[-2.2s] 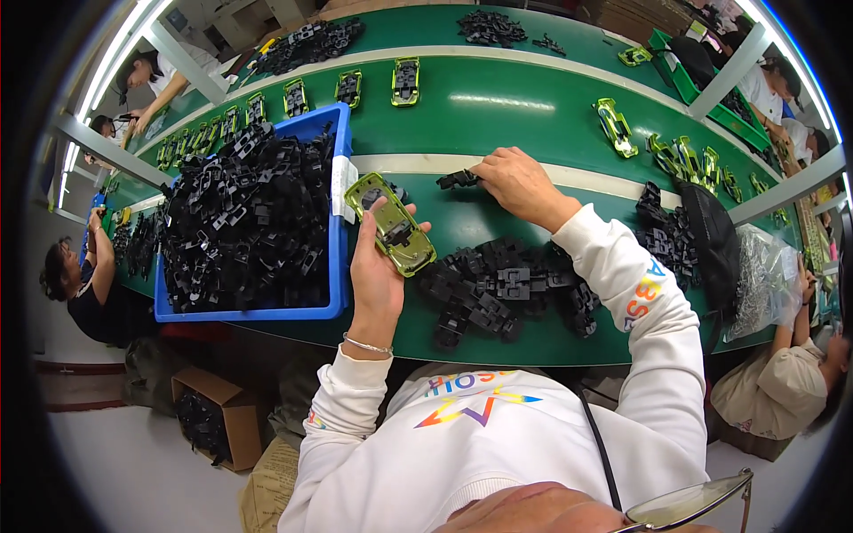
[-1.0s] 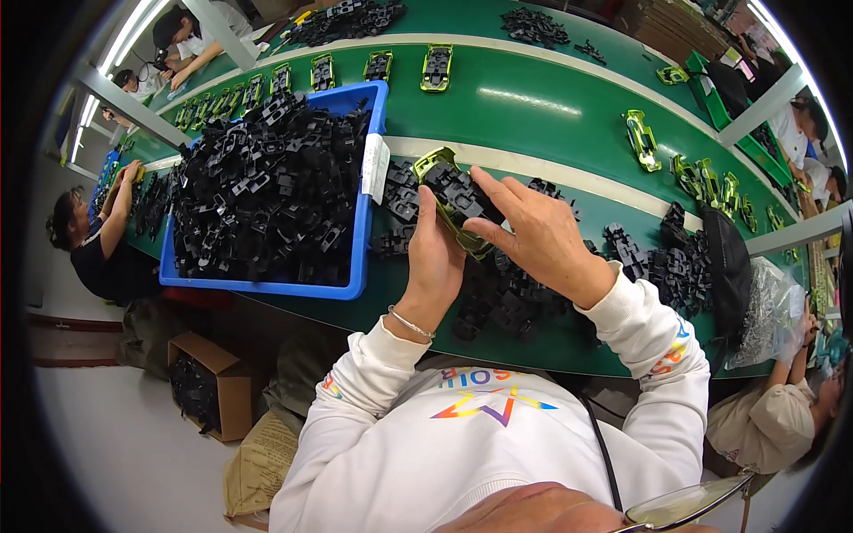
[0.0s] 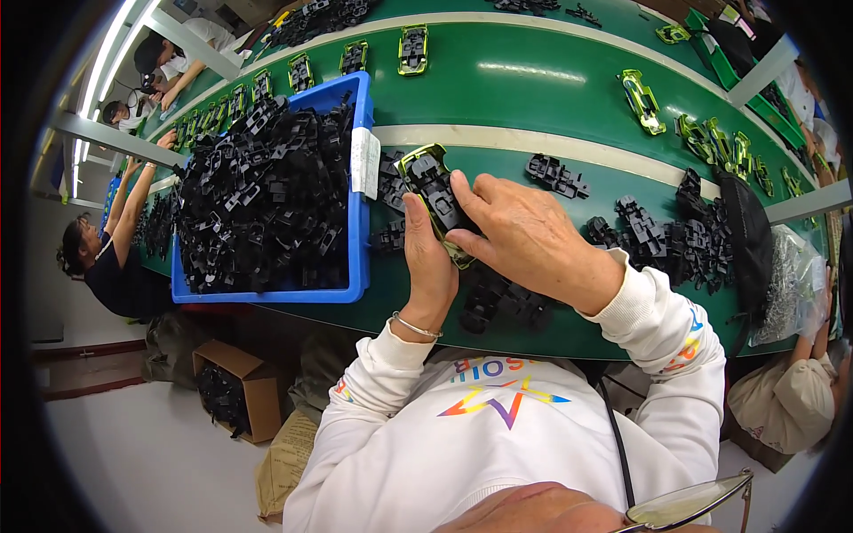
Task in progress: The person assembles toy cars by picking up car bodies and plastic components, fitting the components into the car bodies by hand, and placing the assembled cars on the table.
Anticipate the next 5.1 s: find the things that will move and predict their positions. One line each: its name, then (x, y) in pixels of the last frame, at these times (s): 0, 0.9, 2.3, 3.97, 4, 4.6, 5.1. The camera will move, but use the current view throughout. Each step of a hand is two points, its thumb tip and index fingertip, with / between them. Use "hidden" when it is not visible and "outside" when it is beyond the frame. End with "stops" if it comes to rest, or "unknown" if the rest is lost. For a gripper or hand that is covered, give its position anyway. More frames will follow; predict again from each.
green toy car body: (437, 205) (432, 191) (466, 84) (428, 52) stops
black plastic car interior: (435, 192) (428, 183) (462, 79) (426, 49) stops
green toy car body: (641, 101) (641, 101) (641, 101) (436, 175) (434, 176) (417, 196) (425, 200)
black plastic car interior: (556, 176) (556, 176) (556, 176) (556, 175) (554, 174) (548, 173) (549, 155)
left hand: (403, 197)/(442, 176) (424, 180)/(430, 155) (429, 172)/(399, 138) (387, 166)/(435, 154) (387, 167)/(434, 155) (380, 183)/(428, 173) (387, 179)/(435, 158)
right hand: (458, 236)/(461, 180) (466, 196)/(464, 183) (467, 88)/(469, 105) (561, 171)/(568, 145) (565, 177)/(573, 151) (558, 194)/(573, 170) (557, 181)/(564, 152)

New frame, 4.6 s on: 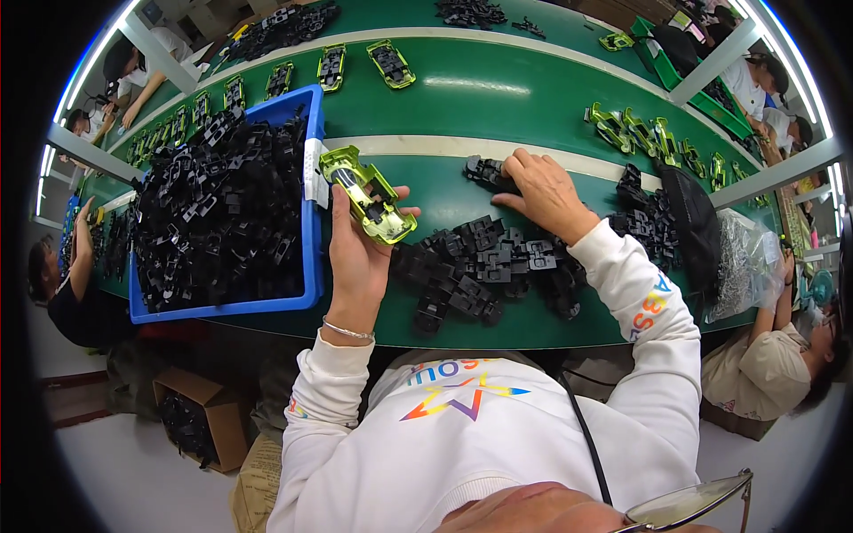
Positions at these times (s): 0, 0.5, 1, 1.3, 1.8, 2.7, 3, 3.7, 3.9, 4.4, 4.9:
green toy car body: (368, 195) (380, 198) (378, 200) (372, 199) (376, 200) (382, 191) (395, 190) (401, 181) (399, 176) (417, 86) (397, 63)
black plastic car interior: (490, 175) (491, 158) (374, 187) (367, 190) (373, 187) (376, 182) (386, 177) (393, 169) (391, 162) (414, 82) (396, 59)
left hand: (332, 189)/(376, 179) (338, 185)/(383, 164) (336, 193)/(375, 170) (330, 191)/(374, 172) (338, 192)/(385, 168) (373, 180)/(383, 156) (391, 183)/(387, 159) (403, 184)/(397, 153) (404, 180)/(396, 152) (359, 177)/(335, 155) (369, 200)/(352, 169)
right hand: (502, 195)/(515, 171) (499, 182)/(506, 154) (394, 218)/(400, 167) (387, 223)/(393, 170) (395, 226)/(394, 173) (402, 200)/(405, 196) (407, 198)/(406, 212) (417, 192)/(413, 200) (415, 188)/(411, 196) (422, 93)/(423, 106) (402, 65)/(410, 80)

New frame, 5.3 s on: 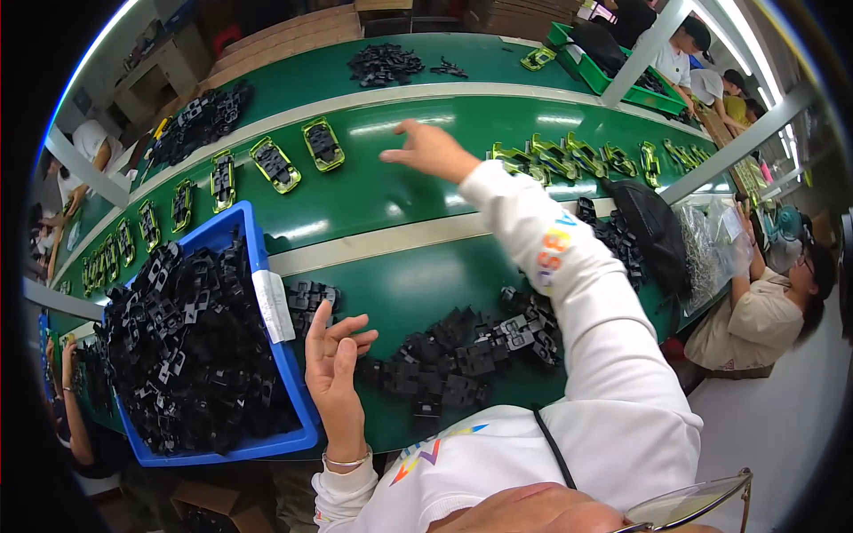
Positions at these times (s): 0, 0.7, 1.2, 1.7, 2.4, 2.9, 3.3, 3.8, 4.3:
green toy car body: (514, 163) (429, 232) (331, 374) (345, 365) (365, 358) (359, 355) (360, 359) (357, 352) (353, 358)
black plastic car interior: hidden hidden (455, 325) (443, 283) (363, 324) (353, 335) (359, 339) (357, 331) (347, 335)
left hand: (346, 339)/(327, 305) (392, 297)/(376, 267) (304, 351)/(315, 311) (321, 343)/(329, 309) (307, 339)/(349, 298) (311, 342)/(343, 294) (307, 344)/(355, 298) (308, 337)/(344, 286) (300, 341)/(340, 287)
right hand: (385, 159)/(403, 132) (418, 235)/(415, 193) (471, 323)/(437, 302) (470, 294)/(441, 261) (399, 346)/(380, 303) (387, 361)/(374, 312) (389, 368)/(371, 316) (399, 356)/(373, 309) (387, 369)/(366, 316)

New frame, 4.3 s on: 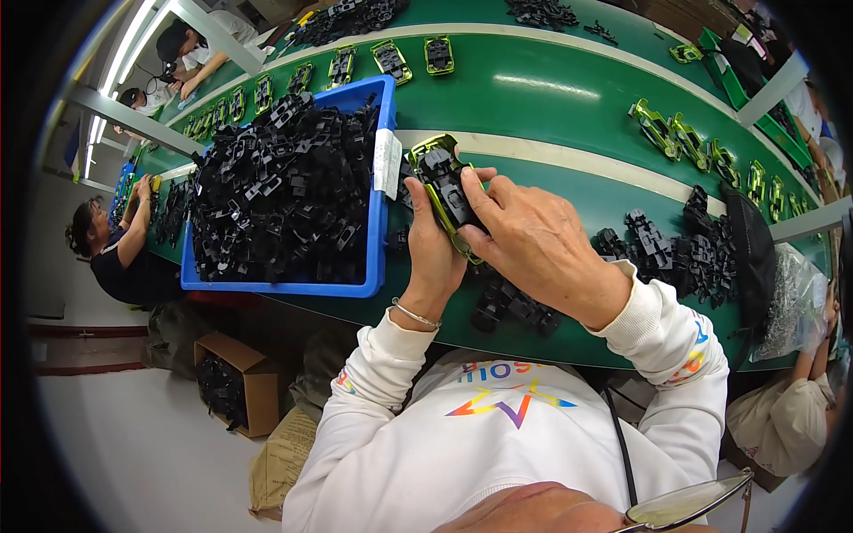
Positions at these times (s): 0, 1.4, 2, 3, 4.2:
green toy car body: (449, 199) (463, 203) (468, 211) (457, 200) (463, 210)
black plastic car interior: (449, 189) (459, 194) (464, 198) (456, 190) (461, 197)
right hand: (473, 233)/(473, 174) (482, 245)/(467, 184) (487, 242)/(475, 184) (475, 246)/(466, 187) (479, 251)/(466, 199)

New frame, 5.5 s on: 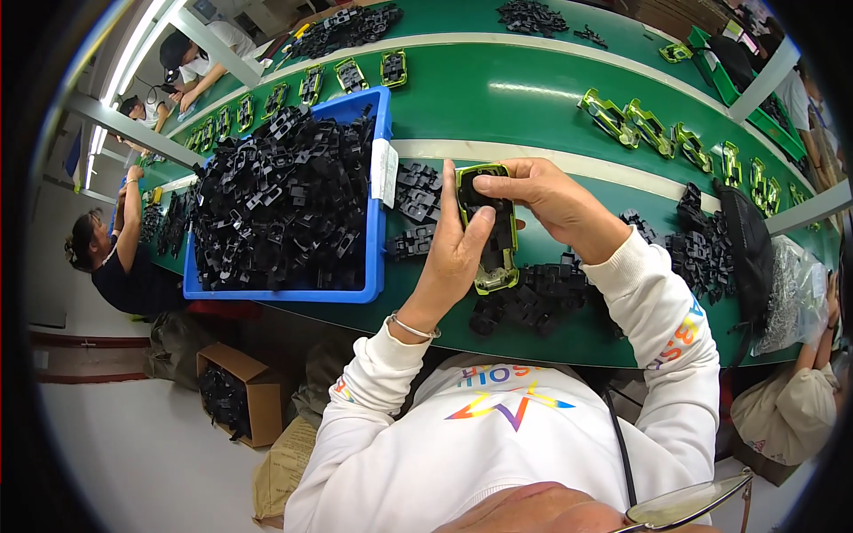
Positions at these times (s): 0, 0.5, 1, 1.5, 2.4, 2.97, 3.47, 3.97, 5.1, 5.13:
green toy car body: (486, 227) (474, 203) (471, 187) (461, 71) (435, 65) stops
black plastic car interior: (484, 213) (470, 191) (465, 172) (459, 68) (435, 63) stops
green toy car body: (609, 119) (609, 119) (609, 119) (609, 119) (553, 91) (409, 206) (412, 220) (506, 188) (453, 194) (452, 194)
black plastic car interior: (418, 179) (418, 179) (418, 179) (418, 179) (418, 179) (418, 179) (523, 156) (600, 199) (480, 185) (479, 185)
left hand: (485, 210)/(454, 166) (469, 184)/(446, 154) (473, 177)/(463, 152) (452, 219)/(439, 182) (486, 207)/(491, 186) (405, 213)/(428, 189) (422, 237)/(409, 207) (472, 194)/(483, 186) (436, 181)/(480, 164) (436, 181)/(480, 165)
right hand: (479, 182)/(474, 189) (480, 168)/(470, 172) (484, 191)/(484, 204) (477, 76)/(483, 90) (579, 127)/(577, 92) (436, 180)/(430, 153) (514, 201)/(511, 165) (621, 204)/(592, 184) (499, 212)/(501, 165) (497, 211)/(502, 163)

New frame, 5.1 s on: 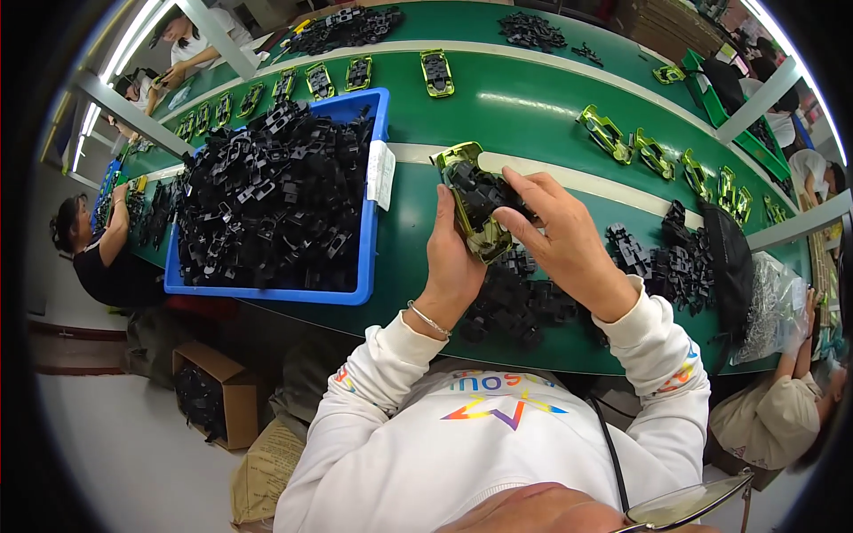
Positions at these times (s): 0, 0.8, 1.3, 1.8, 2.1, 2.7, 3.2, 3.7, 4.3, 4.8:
green toy car body: (472, 203) (484, 205) (496, 202) (493, 134) (483, 81) (471, 81) stops
black plastic car interior: (485, 195) (478, 194) (487, 187) (489, 129) (482, 78) (470, 78) stops
green toy car body: (605, 135) (605, 135) (605, 135) (605, 135) (605, 135) (580, 113) (539, 151) (515, 163) (480, 179) (458, 190)
green toy car body: (653, 155) (653, 155) (653, 155) (653, 155) (653, 155) (653, 155) (544, 181) (553, 151) (559, 170) (594, 160)
left hand: (437, 187)/(482, 174) (455, 193)/(487, 181) (477, 193)/(485, 169) (468, 183)/(466, 165) (450, 197)/(454, 180) (470, 190)/(474, 176) (502, 166)/(496, 152) (488, 155)/(488, 145) (430, 167)/(462, 159) (424, 177)/(451, 161)
right hand: (498, 220)/(504, 174) (493, 233)/(497, 181) (493, 214)/(485, 211) (494, 139)/(491, 152) (480, 84)/(485, 94) (574, 140)/(582, 113) (518, 161)/(515, 133) (507, 158)/(490, 136) (571, 161)/(558, 155) (572, 211)/(573, 179)

